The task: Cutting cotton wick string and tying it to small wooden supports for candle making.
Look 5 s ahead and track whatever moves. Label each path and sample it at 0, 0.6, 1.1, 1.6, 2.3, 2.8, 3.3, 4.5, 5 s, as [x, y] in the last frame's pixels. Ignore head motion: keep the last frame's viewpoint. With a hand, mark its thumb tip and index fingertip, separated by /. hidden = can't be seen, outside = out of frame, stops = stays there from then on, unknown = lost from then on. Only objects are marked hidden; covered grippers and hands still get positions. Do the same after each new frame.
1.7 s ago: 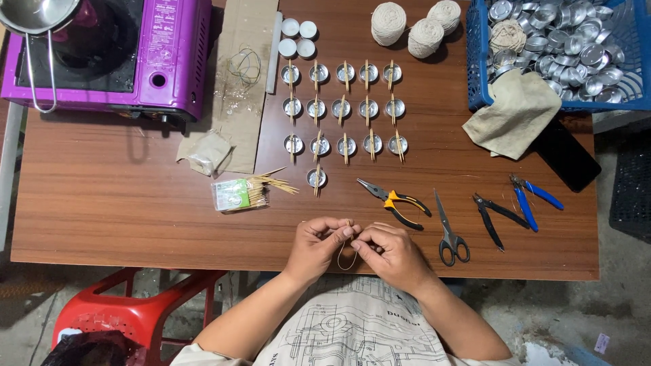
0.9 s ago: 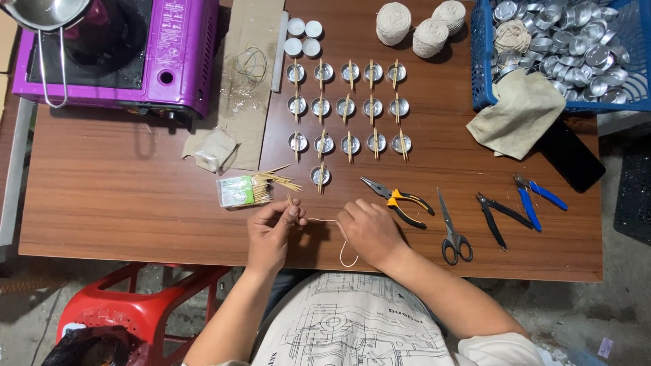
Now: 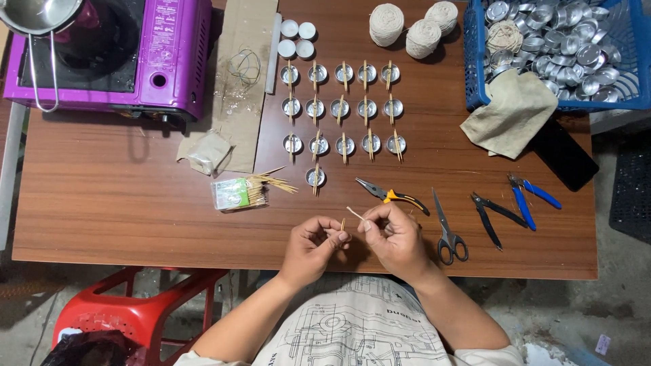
white cotton wick string: [377, 228] [363, 232] [369, 230] [369, 230] [367, 233] [367, 234] [370, 231] [361, 244] [352, 244]
pair of wooden toothpicks: [342, 227] [342, 228] [343, 228] [344, 228] [347, 231] [346, 227] [347, 228] [348, 242] [341, 241]
left hand: [345, 234]/[342, 226] [345, 232]/[341, 225] [347, 234]/[342, 228] [348, 231]/[344, 228] [350, 237]/[347, 231] [350, 235]/[344, 228] [350, 236]/[346, 233] [345, 246]/[348, 248] [340, 245]/[342, 248]
right hand: [365, 222]/[366, 225] [358, 229]/[356, 230] [351, 231]/[350, 222] [344, 230]/[344, 225] [354, 224]/[338, 217] [352, 228]/[344, 228] [352, 231]/[345, 224] [348, 241]/[342, 247] [343, 240]/[336, 245]

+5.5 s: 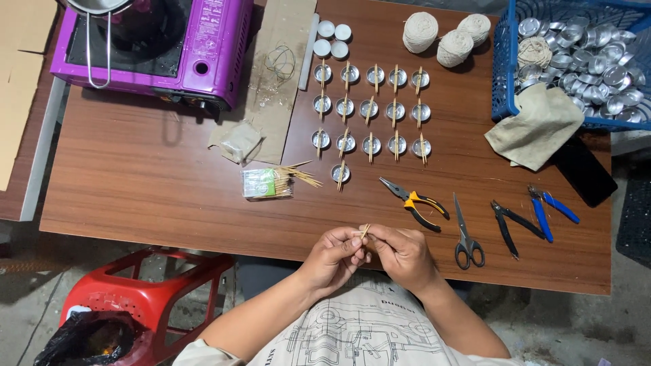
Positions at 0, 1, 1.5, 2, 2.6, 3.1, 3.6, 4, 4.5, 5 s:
white cotton wick string: [373, 235] [360, 222] [355, 221] [356, 221] [354, 220] [353, 220] [348, 217] stops
pair of wooden toothpicks: [364, 232] [353, 218] [342, 214] [335, 212] [326, 212] [326, 214] [326, 217] [341, 220] [350, 228] [370, 241]
black-handled scissors: [464, 237] [466, 236] [467, 247] [455, 254] [355, 254] [353, 253] [408, 256] [479, 248] [467, 236] [468, 230]
left hand: [361, 238]/[363, 237] [349, 227]/[352, 227] [339, 217]/[343, 218] [332, 220]/[336, 219] [324, 221]/[328, 224] [326, 219]/[329, 221] [325, 220]/[328, 223] [337, 225]/[340, 228] [347, 233]/[350, 233] [357, 238]/[359, 240]
right hand: [373, 231]/[363, 231] [472, 241]/[471, 227] [465, 265]/[476, 242] [436, 283]/[436, 252] [363, 274]/[344, 271] [353, 271]/[345, 269] [399, 275]/[401, 255] [467, 262]/[482, 257] [466, 257]/[473, 243] [371, 249]/[372, 231]

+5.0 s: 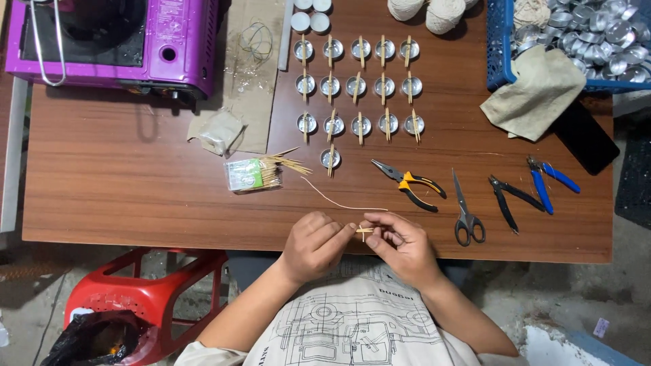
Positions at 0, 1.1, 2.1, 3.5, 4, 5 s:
pair of wooden toothpicks: [363, 231] [362, 223] [351, 216] [372, 220] [378, 230] [371, 215]
thin copper wire: [488, 155] [488, 155] [453, 202] [407, 204] [406, 205] hidden
left hand: [349, 230]/[351, 231] [357, 224]/[359, 225] [346, 216]/[348, 218] [365, 223]/[365, 223] [366, 230]/[368, 231] [364, 216]/[370, 217]
right hand: [365, 239]/[365, 220] [367, 220]/[365, 222] [430, 232]/[425, 231] [371, 226]/[369, 226] [369, 235]/[367, 225] [378, 221]/[372, 220]

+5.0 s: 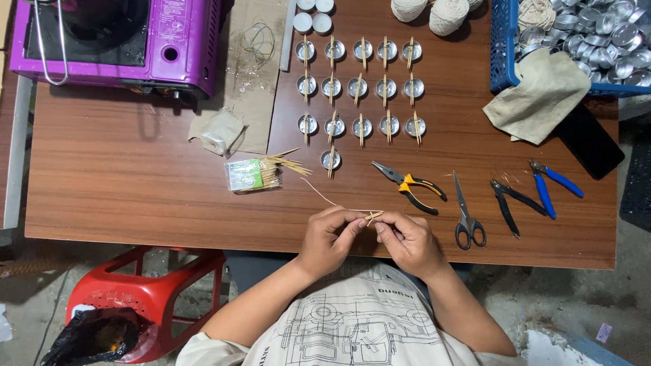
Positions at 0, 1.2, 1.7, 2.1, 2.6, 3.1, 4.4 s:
pair of wooden toothpicks: [370, 218] [368, 213] [368, 213] [369, 217] [367, 218] [363, 235] [360, 229]
thin copper wire: hidden hidden hidden hidden hidden [418, 201] [428, 189]
left hand: [363, 219]/[369, 220] [366, 218]/[368, 218] [363, 218]/[366, 217] [364, 218]/[367, 220] [365, 218]/[367, 222] [356, 232]/[356, 238] [354, 235]/[355, 232]
right hand: [378, 223]/[371, 222] [368, 226]/[371, 220] [372, 224]/[372, 227] [375, 223]/[375, 224] [376, 225]/[372, 229] [368, 225]/[368, 227] [363, 221]/[362, 221]

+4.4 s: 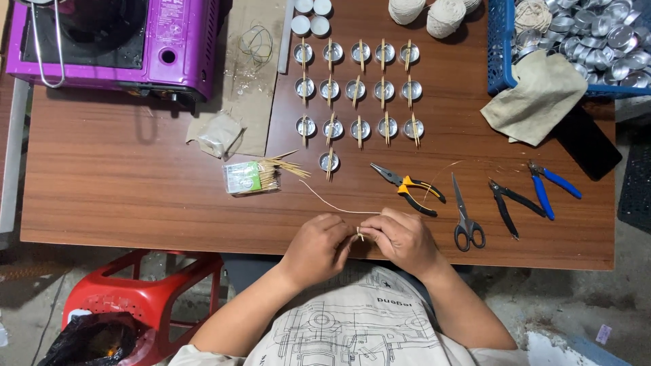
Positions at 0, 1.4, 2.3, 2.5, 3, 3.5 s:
pair of wooden toothpicks: [359, 233] [362, 226] [361, 226] [365, 230] [370, 241] hidden
thin copper wire: [427, 192] [413, 190] [419, 185] [418, 184] [431, 189] [439, 190]
right hand: [362, 224]/[361, 224] [369, 235]/[371, 231] [369, 248]/[365, 249] [374, 243]/[372, 244] [377, 234]/[362, 229] [369, 243]/[365, 227]

